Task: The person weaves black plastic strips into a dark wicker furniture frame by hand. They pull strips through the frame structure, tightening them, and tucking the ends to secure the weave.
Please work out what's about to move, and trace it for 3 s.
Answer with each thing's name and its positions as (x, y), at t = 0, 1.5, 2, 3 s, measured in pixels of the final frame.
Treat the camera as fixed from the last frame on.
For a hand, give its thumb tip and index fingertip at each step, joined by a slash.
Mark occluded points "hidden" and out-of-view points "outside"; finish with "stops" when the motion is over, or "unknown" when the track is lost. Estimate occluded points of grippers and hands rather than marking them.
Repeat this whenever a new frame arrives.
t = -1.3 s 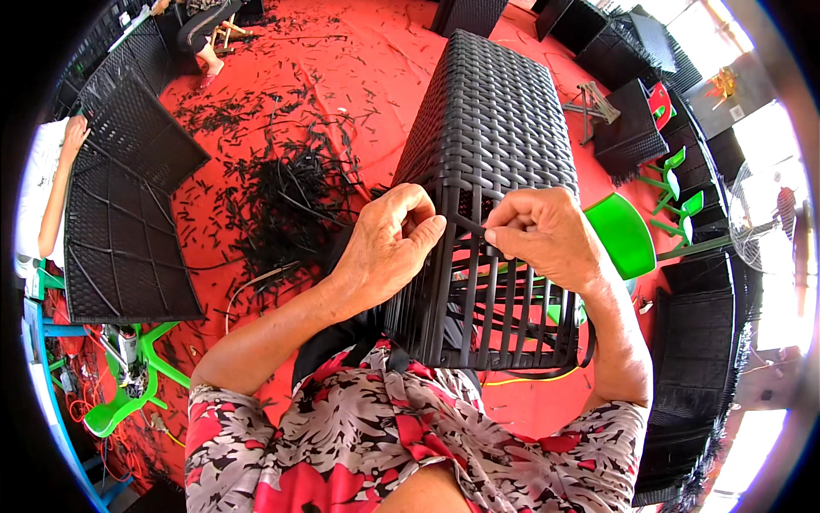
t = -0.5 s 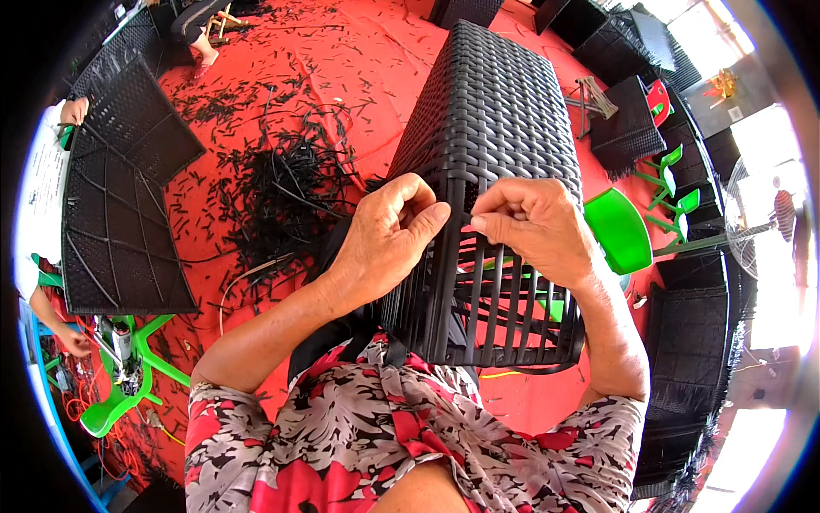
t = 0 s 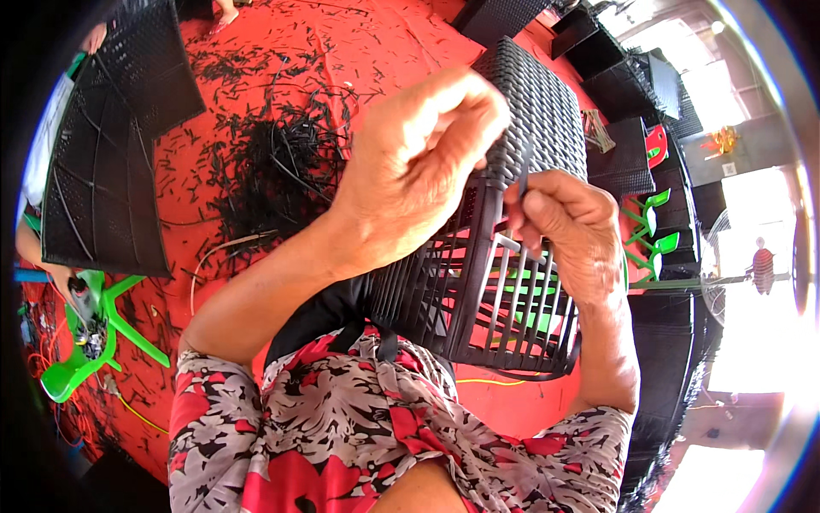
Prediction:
black wicker furniture frame: (493, 212) (470, 206) (471, 209) (499, 216)
long black plastic strip: (525, 167) (478, 207) (476, 213) (299, 226)
left hand: (491, 146)/(491, 148) (470, 234)/(483, 206) (464, 232)/(482, 208) (164, 202)/(152, 202)
right hand: (524, 194)/(508, 184) (504, 204)/(513, 202) (487, 210)/(486, 201) (604, 271)/(609, 251)

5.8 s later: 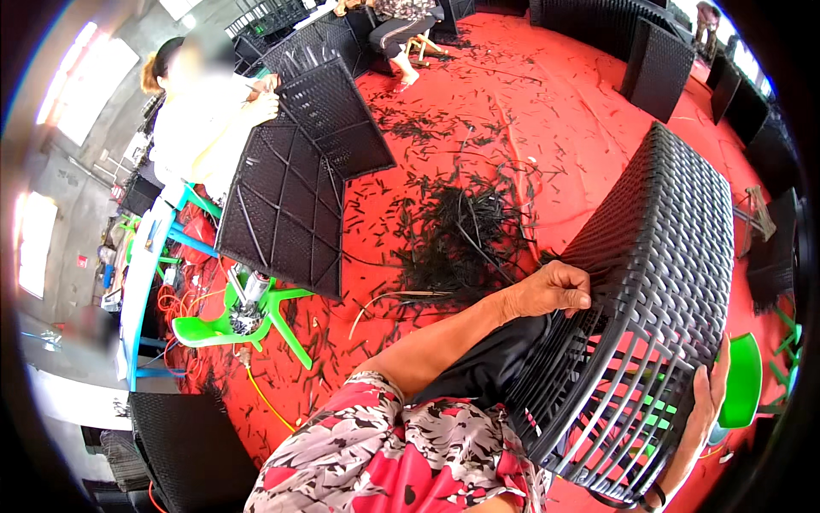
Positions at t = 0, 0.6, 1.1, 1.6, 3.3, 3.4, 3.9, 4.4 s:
long black plastic strip: (594, 308) (641, 476) (645, 471) (700, 405) hidden hidden (736, 296) (644, 207)
left hand: (590, 299)/(576, 307) (538, 239)/(541, 233) (621, 291)/(622, 288) (712, 360)/(733, 341) (742, 435)/(749, 404) (760, 415)/(769, 364) (717, 169)/(724, 220) (544, 74)/(576, 118)
right hand: (707, 364)/(722, 330) (680, 364)/(680, 347) (677, 371)/(674, 361) (692, 421)/(708, 399) unknown

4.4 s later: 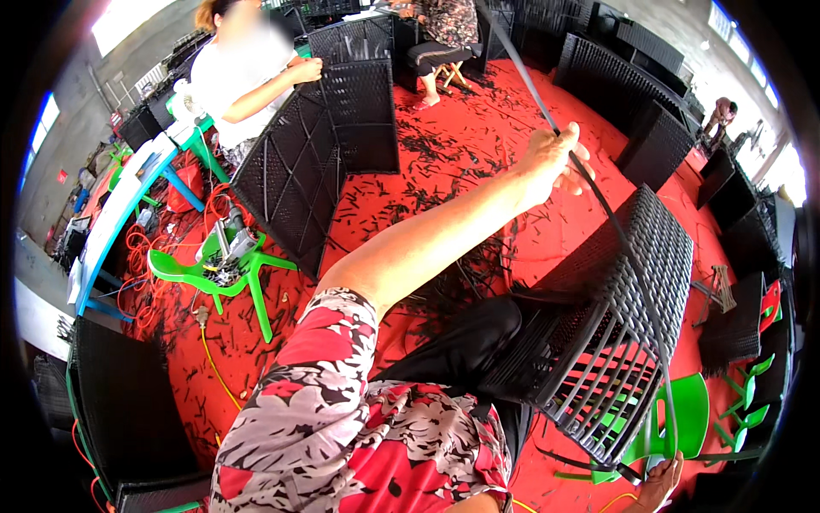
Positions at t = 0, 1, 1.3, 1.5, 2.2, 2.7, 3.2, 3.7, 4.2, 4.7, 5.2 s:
black wicker furniture frame: (602, 327) (602, 327) (602, 327) (602, 327) (602, 327) (609, 319) (614, 325) (618, 327) (621, 331) (625, 335) (631, 341)
long black plastic strip: (621, 237) (642, 382) (614, 434) (647, 433) (639, 423) (659, 394) (648, 408) (654, 407) (651, 409) (646, 416) (634, 409)
left hand: (576, 123)/(587, 159) (642, 427)/(650, 410) (656, 363)/(655, 369) (645, 409)/(654, 397) (635, 419)/(639, 410) (633, 379)/(649, 364) (634, 383)/(649, 371) (629, 382)/(643, 376) (630, 382)/(642, 375) (634, 381)/(644, 375) (642, 376)/(658, 381)
right hand: (679, 460)/(673, 451) (665, 442)/(673, 428) (636, 471)/(642, 461) (643, 459)/(648, 450) (637, 436)/(646, 428) (664, 413)/(664, 415) (659, 424)/(656, 427) (661, 422)/(660, 424) (657, 431)/(651, 434) (655, 432)/(650, 436) (644, 421)/(638, 425)

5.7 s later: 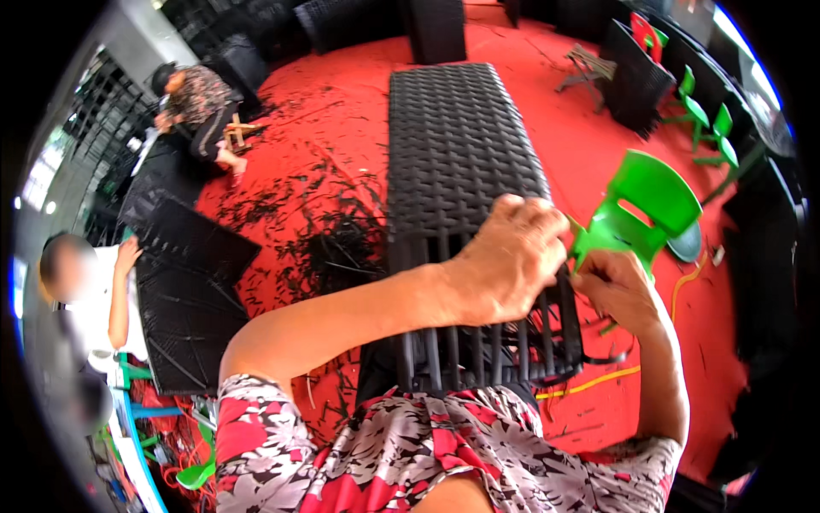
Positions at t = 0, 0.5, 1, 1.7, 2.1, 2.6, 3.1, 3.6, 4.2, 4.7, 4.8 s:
black wicker furniture frame: (474, 224) (494, 231) (474, 224) (469, 215) (462, 242) (470, 227) (473, 233) stops
long black plastic strip: (571, 272) (560, 192) (543, 259) (544, 236) (499, 235) (508, 230) (457, 203) (434, 233) (455, 239) (468, 232) (462, 237)
left hand: (549, 281)/(547, 262) (511, 231)/(498, 216) (521, 279)/(516, 267) (530, 258)/(522, 234) (484, 232)/(479, 226) (463, 250)/(465, 236) (444, 260)/(441, 247) (422, 222)/(419, 213) (412, 225)/(407, 231) (420, 225)/(411, 224) (407, 221)/(398, 220)
right hand: (573, 277)/(582, 281) (573, 207)/(570, 212) (557, 261)/(558, 257) (547, 234)/(553, 231) (506, 232)/(493, 227) (520, 221)/(524, 220) (476, 202)/(470, 196) (450, 225)/(450, 230) (541, 256)/(545, 243) (543, 268)/(545, 259) (549, 270)/(545, 259)

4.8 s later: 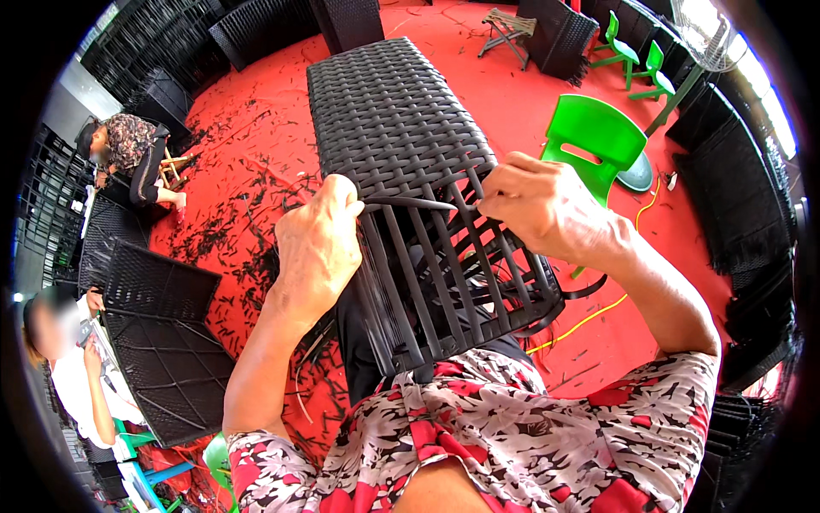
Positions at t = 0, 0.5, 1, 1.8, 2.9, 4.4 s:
long black plastic strip: (410, 203) (471, 225) (407, 283) (431, 212) (459, 199) (390, 226)
left hand: (351, 200)/(341, 202) (343, 213)/(345, 201) (386, 261)/(380, 251) (400, 249)/(395, 228) (396, 239)/(390, 211) (381, 256)/(375, 244)
right hand: (507, 216)/(500, 206) (545, 154)/(548, 154) (433, 271)/(424, 257) (455, 201)/(459, 202) (490, 196)/(488, 195) (426, 219)/(425, 220)

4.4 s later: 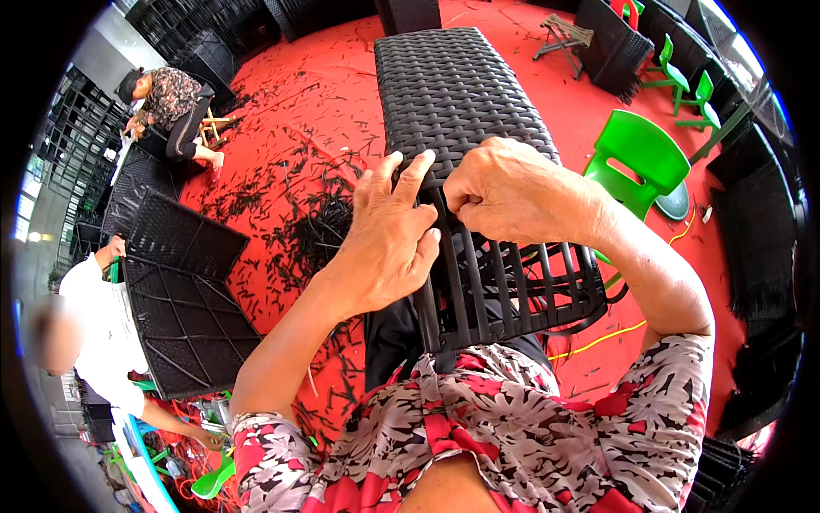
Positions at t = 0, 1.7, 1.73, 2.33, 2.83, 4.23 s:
long black plastic strip: (445, 208) (430, 207) (430, 209) (430, 206) (424, 210) (389, 211)
left hand: (429, 236)/(424, 224) (423, 214)/(415, 223) (423, 212)/(417, 224) (421, 212)/(417, 227) (418, 210)/(414, 228) (383, 202)/(384, 212)
right hand: (481, 207)/(478, 207) (441, 190)/(457, 190) (441, 192)/(458, 192) (433, 186)/(451, 184) (433, 197)/(450, 196) (389, 199)/(403, 185)

